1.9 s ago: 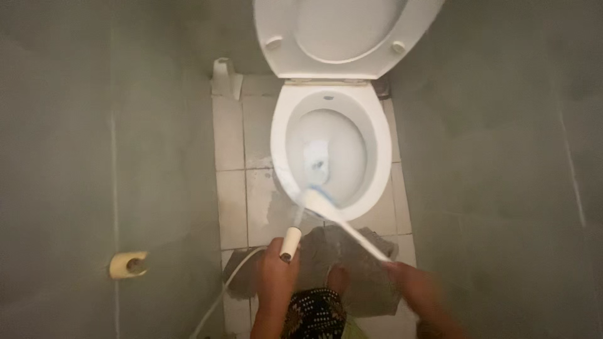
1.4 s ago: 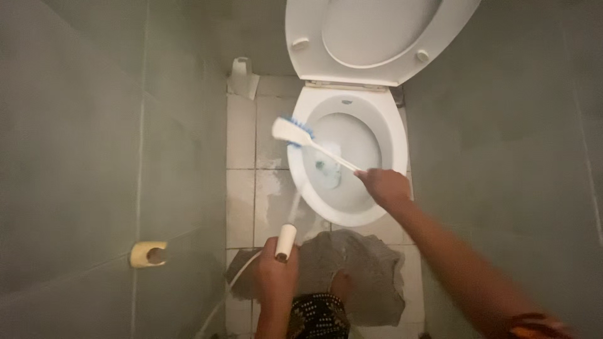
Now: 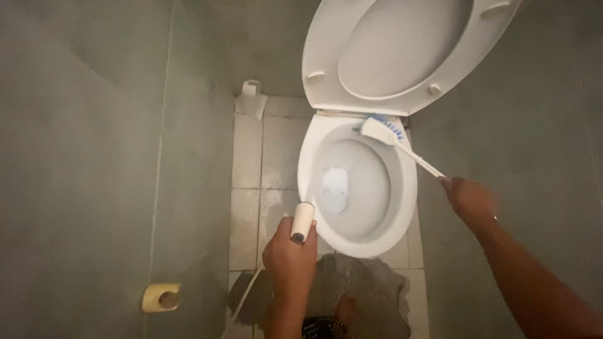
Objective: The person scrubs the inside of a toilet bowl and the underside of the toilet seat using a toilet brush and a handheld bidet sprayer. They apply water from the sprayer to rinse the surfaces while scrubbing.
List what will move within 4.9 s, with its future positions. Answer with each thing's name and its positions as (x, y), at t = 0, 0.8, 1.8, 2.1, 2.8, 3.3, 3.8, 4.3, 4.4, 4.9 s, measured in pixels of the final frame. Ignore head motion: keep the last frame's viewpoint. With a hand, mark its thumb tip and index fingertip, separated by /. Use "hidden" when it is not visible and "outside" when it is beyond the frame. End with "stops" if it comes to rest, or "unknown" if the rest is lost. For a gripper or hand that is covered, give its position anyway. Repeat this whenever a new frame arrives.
white toilet brush with blue bristles: (412, 154) (364, 135) (425, 157) (420, 217) (398, 284) (348, 248) (321, 172) (308, 202) (306, 229) (330, 276)
white handheld bidet sprayer: (301, 223) (347, 213) (383, 242) (371, 278) (309, 308) (268, 297) (269, 267) (260, 271) (260, 270) (270, 284)
left hand: (313, 224)/(303, 230) (357, 213)/(344, 217) (390, 251)/(376, 248) (374, 288)/(362, 274) (318, 309)/(305, 304) (281, 299)/(266, 301) (282, 270)/(272, 271) (277, 270)/(267, 274) (274, 271)/(267, 276) (282, 284)/(265, 286)
right hand: (431, 176)/(441, 193) (404, 153)/(419, 168) (468, 194)/(484, 207) (462, 256)/(473, 269) (414, 330)/outside (378, 264)/(394, 271) (351, 194)/(370, 205) (334, 237)/(339, 243) (331, 259)/(335, 263) (339, 320)/(348, 328)

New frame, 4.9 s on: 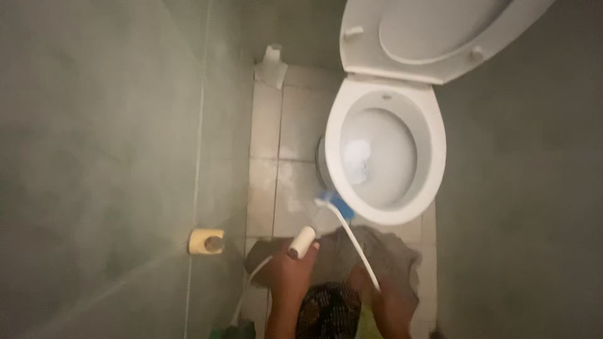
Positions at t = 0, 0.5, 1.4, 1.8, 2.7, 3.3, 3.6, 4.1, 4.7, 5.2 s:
white toilet brush with blue bristles: (353, 241) (363, 250) (421, 250) (462, 225) (504, 154) (437, 211) (409, 227) (422, 205) (410, 230) (367, 166)
white handheld bidet sprayer: (301, 243) (325, 243) (414, 259) (458, 224) (486, 200) (442, 233) (319, 282) (184, 238) (182, 225) (177, 225)
left hand: (315, 242)/(296, 245) (330, 248)/(317, 245) (377, 267)/(375, 262) (408, 230)/(407, 227) (437, 212)/(426, 204) (414, 235)/(395, 228) (311, 256)/(286, 239) (212, 219)/(174, 200) (195, 224)/(152, 216) (194, 230)/(145, 217)
right hand: (362, 281)/(371, 289) (382, 297)/(392, 306) (452, 273)/(454, 262) (494, 234)/(490, 229) (539, 173)/(536, 162) (486, 247)/(468, 226) (446, 266)/(436, 246) (455, 258)/(454, 240) (444, 265)/(431, 249) (375, 188)/(373, 180)

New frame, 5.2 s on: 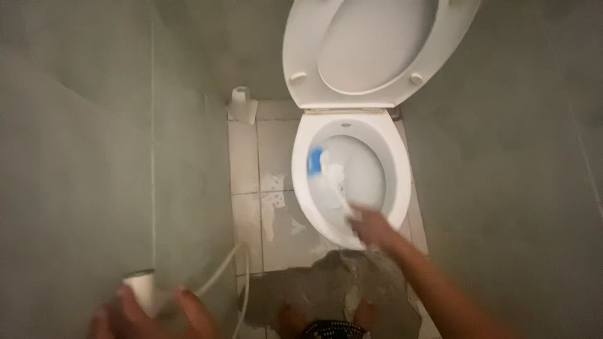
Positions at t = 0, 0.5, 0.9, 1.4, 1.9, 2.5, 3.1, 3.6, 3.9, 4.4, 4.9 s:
white toilet brush with blue bristles: (339, 195) (329, 194) (337, 198) (355, 161) (341, 196) (343, 202) (382, 177) (381, 149) (384, 155) (380, 193) (385, 174)
white handheld bidet sprayer: (140, 292) (133, 275) (153, 260) stops
left hand: (169, 286)/(118, 282) (209, 263)/(176, 253) (263, 236)/(242, 220) (337, 226)/(331, 210) (354, 221)/(343, 212) (355, 199)/(350, 213) (421, 224)/(425, 225) (416, 222)/(415, 222) (410, 195)/(415, 200) (401, 197)/(419, 194) (406, 182)/(412, 185)
right hand: (349, 215)/(348, 207) (340, 207)/(340, 194) (348, 219)/(348, 206) (362, 183)/(359, 179) (354, 212)/(351, 202) (352, 215)/(354, 216) (406, 203)/(403, 201) (421, 170)/(413, 165) (413, 167)/(410, 166) (415, 205)/(426, 199) (420, 200)/(420, 202)

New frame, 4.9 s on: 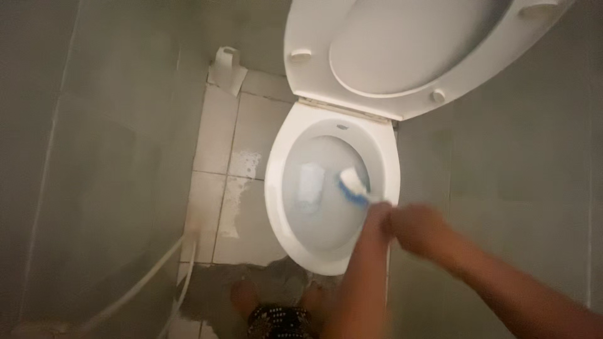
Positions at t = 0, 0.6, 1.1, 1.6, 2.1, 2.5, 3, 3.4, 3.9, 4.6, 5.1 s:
white toilet brush with blue bristles: (369, 196) (346, 247) (334, 236) (321, 216) (332, 223) (332, 243) (335, 232) (351, 243) (318, 213) (314, 187) (315, 179)
left hand: (388, 205)/(393, 209) (372, 248)/(380, 252) (352, 255)/(351, 253) (365, 229)/(347, 214) (377, 242)/(371, 230) (388, 235)/(380, 248) (355, 230)/(360, 223) (378, 239)/(376, 234) (350, 208)/(336, 202) (331, 204)/(329, 196) (339, 185)/(323, 181)
right hand: (400, 234)/(399, 236) (387, 272)/(372, 254) (350, 258)/(353, 256) (348, 239)/(350, 235) (362, 262)/(363, 257) (383, 269)/(387, 267) (359, 245)/(364, 244) (376, 260)/(379, 253) (344, 241)/(342, 226) (328, 218)/(324, 216) (325, 198)/(320, 197)

